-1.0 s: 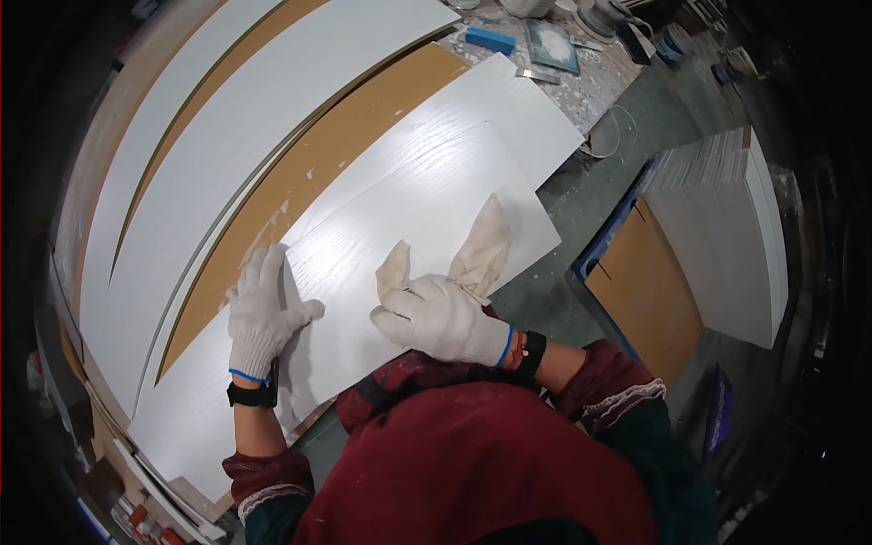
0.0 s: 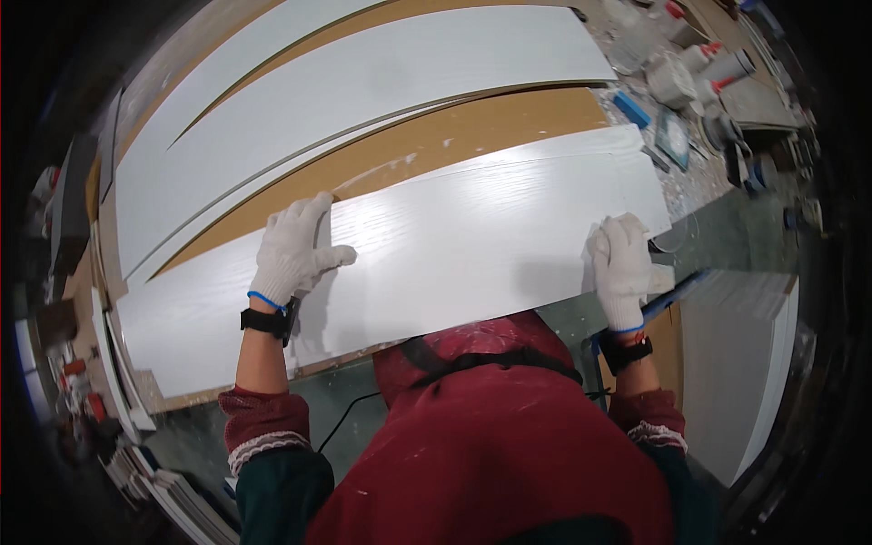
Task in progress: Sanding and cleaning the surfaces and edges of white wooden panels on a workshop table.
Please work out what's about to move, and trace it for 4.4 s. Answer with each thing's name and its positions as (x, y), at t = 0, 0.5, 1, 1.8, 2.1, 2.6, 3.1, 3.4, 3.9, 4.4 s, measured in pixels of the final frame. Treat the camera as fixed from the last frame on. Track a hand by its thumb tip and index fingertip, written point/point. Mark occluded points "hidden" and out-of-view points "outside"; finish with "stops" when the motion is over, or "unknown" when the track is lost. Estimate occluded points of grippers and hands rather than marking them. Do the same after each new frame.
long white wood-grain panel: (402, 266) (355, 284) (254, 319) (321, 296) (396, 269) (390, 262) (471, 237) (493, 234) (511, 229) (526, 218)
beige wiping rag: (640, 270) (646, 263) (573, 247) (576, 263) (637, 246) (626, 200) (409, 159) stops
left hand: (353, 253)/(326, 198) (341, 273)/(303, 223) (370, 360)/(327, 296) (370, 367)/(329, 310) (363, 363)/(316, 302) (358, 361)/(309, 305) (498, 323)/(461, 267) (546, 280)/(537, 242) (557, 263)/(563, 238) (574, 275)/(573, 241)
right hand: (592, 242)/(597, 226) (595, 224)/(601, 210) (515, 241)/(510, 227) (516, 267)/(520, 253) (578, 217)/(586, 208) (594, 184)/(605, 171) (625, 185)/(629, 159) (687, 161)/(693, 140) (691, 157)/(689, 151) (686, 166)/(683, 173)

